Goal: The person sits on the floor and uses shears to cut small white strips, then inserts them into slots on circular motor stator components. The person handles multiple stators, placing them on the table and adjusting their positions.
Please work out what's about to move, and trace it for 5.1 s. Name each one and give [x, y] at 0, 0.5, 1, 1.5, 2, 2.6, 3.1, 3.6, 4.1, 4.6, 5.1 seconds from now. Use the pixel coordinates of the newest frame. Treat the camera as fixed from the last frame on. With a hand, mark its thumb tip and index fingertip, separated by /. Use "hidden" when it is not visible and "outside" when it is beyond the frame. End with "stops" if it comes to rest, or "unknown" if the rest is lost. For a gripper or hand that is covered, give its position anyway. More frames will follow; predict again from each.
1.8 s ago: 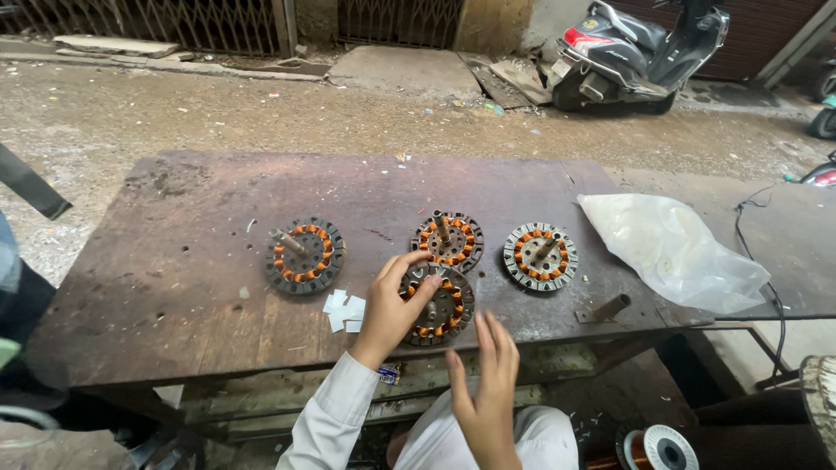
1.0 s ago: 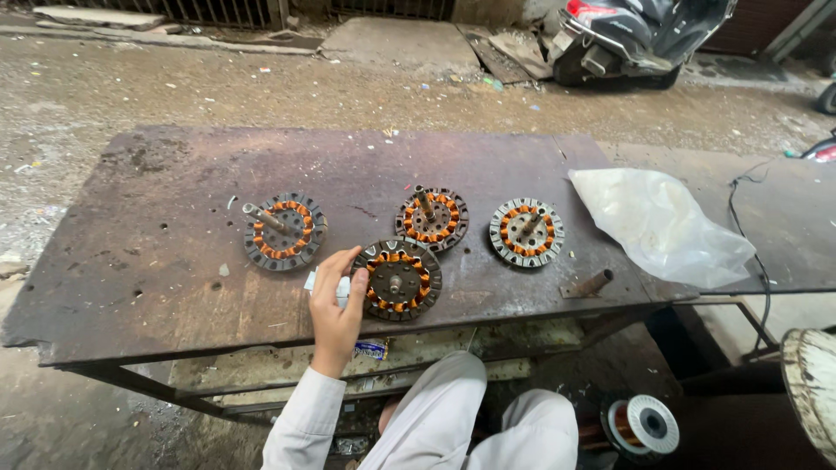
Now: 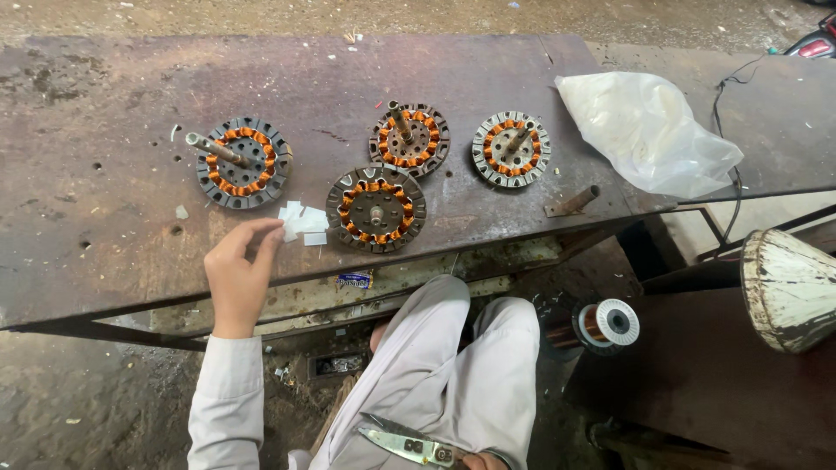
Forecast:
large metal shears: [428, 450] [422, 422] outside [428, 455] [370, 369] [313, 322] [308, 324] [311, 323] [309, 329] [316, 337] [305, 333]
small white paper strip: [286, 230] [249, 232] [255, 253] [270, 243] [264, 263] [277, 288] [281, 295] [282, 303] [278, 306] [280, 306] [247, 335]
left hand: [277, 233]/[272, 221] [252, 244]/[248, 229] [261, 255]/[255, 241] [276, 248]/[271, 235] [269, 267]/[260, 253] [283, 291]/[278, 278] [285, 300]/[279, 287] [287, 309]/[281, 293] [285, 308]/[279, 294] [282, 309]/[276, 294] [256, 338]/[242, 322]
right hand: [451, 449]/[454, 438] outside/[462, 440] outside/[470, 465] outside [364, 418]/[387, 405] [299, 357]/[322, 345] [295, 367]/[318, 346] [303, 361]/[322, 352] [312, 367]/[326, 358] [310, 364]/[331, 366] [296, 366]/[314, 370]

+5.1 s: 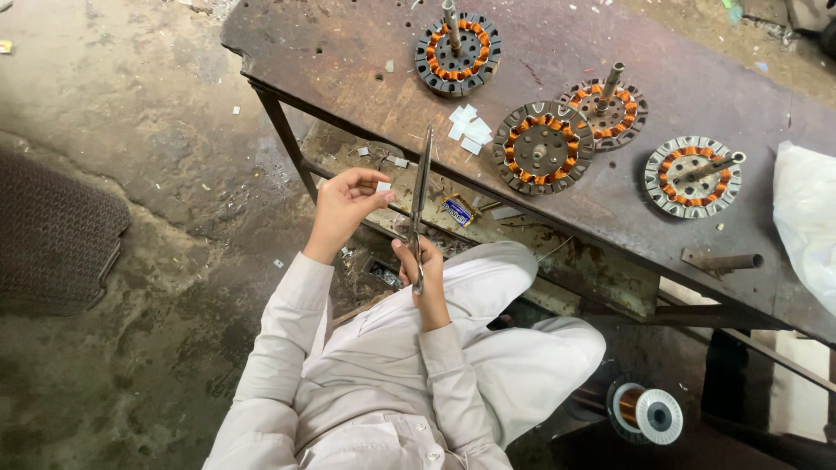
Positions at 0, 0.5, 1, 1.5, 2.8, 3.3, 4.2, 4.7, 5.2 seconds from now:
large metal shears: [417, 222] [398, 228] [381, 235] [393, 232] [396, 232] [396, 234] [391, 236] [388, 244] [394, 241]
small white paper strip: [383, 188] [371, 172] [366, 159] [382, 168] [369, 166] [370, 174] [369, 158] [372, 165] [382, 176]
left hand: [389, 194]/[385, 176] [379, 176]/[377, 164] [370, 164]/[364, 151] [381, 173]/[376, 159] [375, 175]/[373, 153] [383, 181]/[375, 164] [375, 173]/[373, 158] [374, 171]/[369, 155] [382, 182]/[376, 162]
right hand: [395, 242]/[404, 255] [387, 260]/[388, 265] [392, 280]/[379, 279] [393, 273]/[390, 278] [396, 269]/[393, 275] [394, 271]/[392, 276] [391, 273]/[389, 278] [402, 291]/[382, 283] [399, 284]/[396, 287]

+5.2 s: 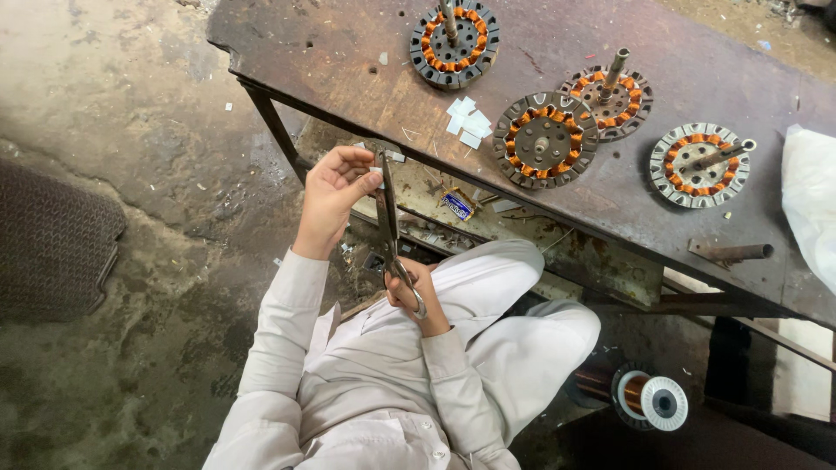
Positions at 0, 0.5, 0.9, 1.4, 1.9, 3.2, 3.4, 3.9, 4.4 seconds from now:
dark stator with copper coils: [545, 140] [545, 140] [545, 140] [545, 140] [545, 140] [564, 152] [570, 152] [568, 160] [562, 158]
large metal shears: [391, 238] [387, 265] [425, 377] [419, 381] stops
small white paper strip: [376, 172] [329, 158] [382, 208] [433, 257] [435, 275] [588, 154] [577, 161] [576, 171] [567, 173]
left hand: [377, 179]/[370, 158] [324, 158]/[320, 148] [421, 252]/[423, 244] [423, 262]/[429, 254] [435, 274]/[432, 275] [566, 149]/[584, 126] [560, 160]/[578, 134] [561, 166]/[577, 145] [554, 178]/[564, 146]
right hand: [396, 283]/[393, 285] [389, 309]/[411, 306] [467, 413]/[475, 390] [437, 267]/[438, 259] [444, 274]/[445, 270] [584, 160]/[594, 159] [577, 165]/[587, 163] [577, 171]/[590, 177] [563, 177]/[597, 154]

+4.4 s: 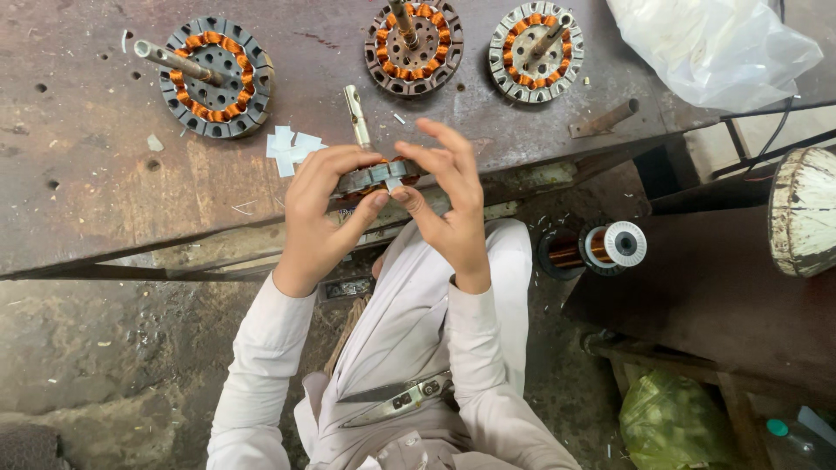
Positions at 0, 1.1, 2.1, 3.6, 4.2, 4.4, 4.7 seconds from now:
dark stator with copper coils: [376, 178] [366, 193] [367, 199] [364, 142] [367, 133] [360, 134] [361, 138]
left hand: [386, 195]/[371, 160] [391, 205]/[363, 172] [382, 205]/[367, 178] [352, 139]/[340, 103] [346, 141]/[315, 99] [340, 141]/[314, 106] [341, 142]/[314, 108]
right hand: [392, 191]/[408, 148] [394, 190]/[397, 163] [390, 195]/[395, 175] [359, 109]/[361, 58] outside outside outside

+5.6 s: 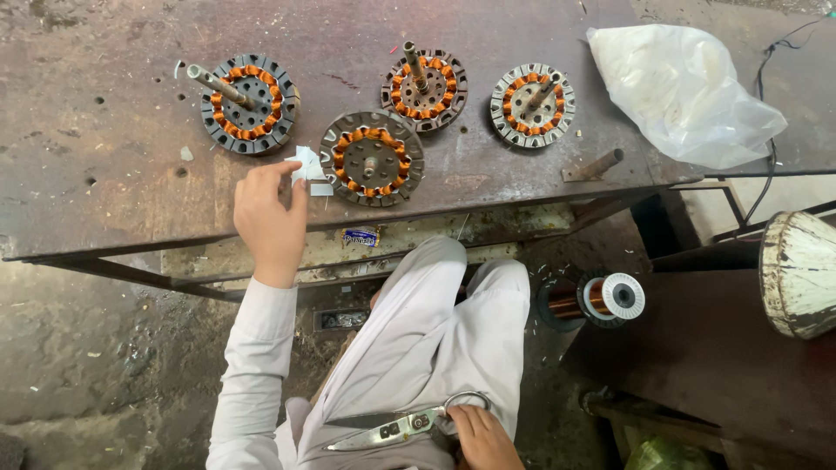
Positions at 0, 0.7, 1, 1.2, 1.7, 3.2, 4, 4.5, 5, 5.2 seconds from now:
large metal shears: [405, 426] [339, 336] [301, 308] [302, 287] [298, 272] [308, 256] [310, 262] [314, 276] stops
small white paper strip: [298, 174] [283, 174] [264, 191] hidden hidden [292, 231] [272, 239] [246, 244] [224, 259] [228, 261]
left hand: [301, 184]/[297, 166] [290, 186]/[284, 167] [277, 190]/[271, 179] [266, 210]/[262, 205] [274, 255]/[268, 246] [288, 235]/[282, 222] [283, 242]/[275, 233] [252, 249]/[239, 242] [215, 263]/[214, 264] [218, 258]/[215, 266]
right hand: [458, 429]/[451, 404] [338, 384]/[349, 372] [291, 343]/[307, 337] [293, 324]/[309, 324] [285, 329]/[310, 304] [287, 295]/[315, 281] [297, 293]/[326, 295] [299, 306]/[321, 305] [307, 313]/[328, 312] [305, 312]/[326, 311]

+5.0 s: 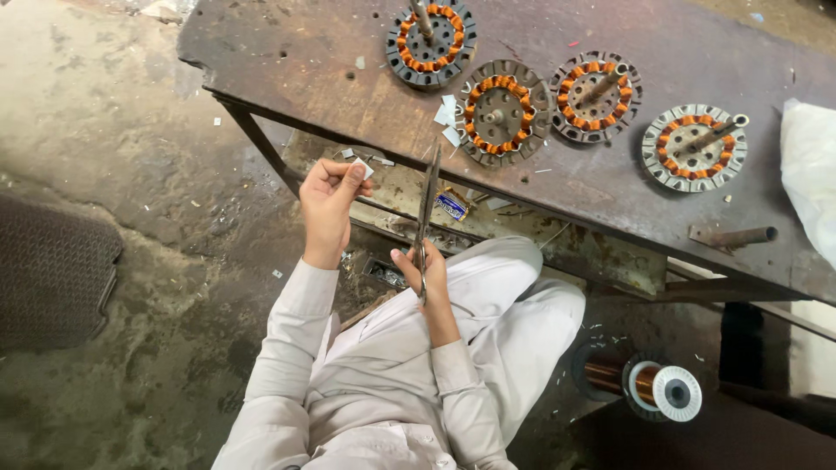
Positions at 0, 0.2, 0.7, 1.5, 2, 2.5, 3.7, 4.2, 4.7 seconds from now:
large metal shears: [423, 228] [422, 225] [425, 226] [386, 249] [386, 252] [394, 250] [398, 257] [419, 246] [416, 243]
small white paper strip: [363, 168] [366, 171] [338, 158] [365, 165] [371, 171] [385, 181] [394, 182] [420, 208] [414, 207]
left hand: [356, 168]/[353, 169] [360, 165]/[354, 171] [345, 164]/[336, 150] [354, 164]/[356, 156] [373, 173]/[368, 154] [383, 187]/[382, 165] [391, 182]/[389, 170] [416, 209]/[415, 195] [409, 206]/[406, 194]
right hand: [394, 252]/[410, 261] [393, 251]/[409, 260] [394, 254]/[409, 260] [364, 292]/[373, 284] [367, 291]/[375, 282] [375, 288]/[391, 292] [376, 286]/[384, 280] [394, 275]/[400, 279] [388, 273]/[396, 277]

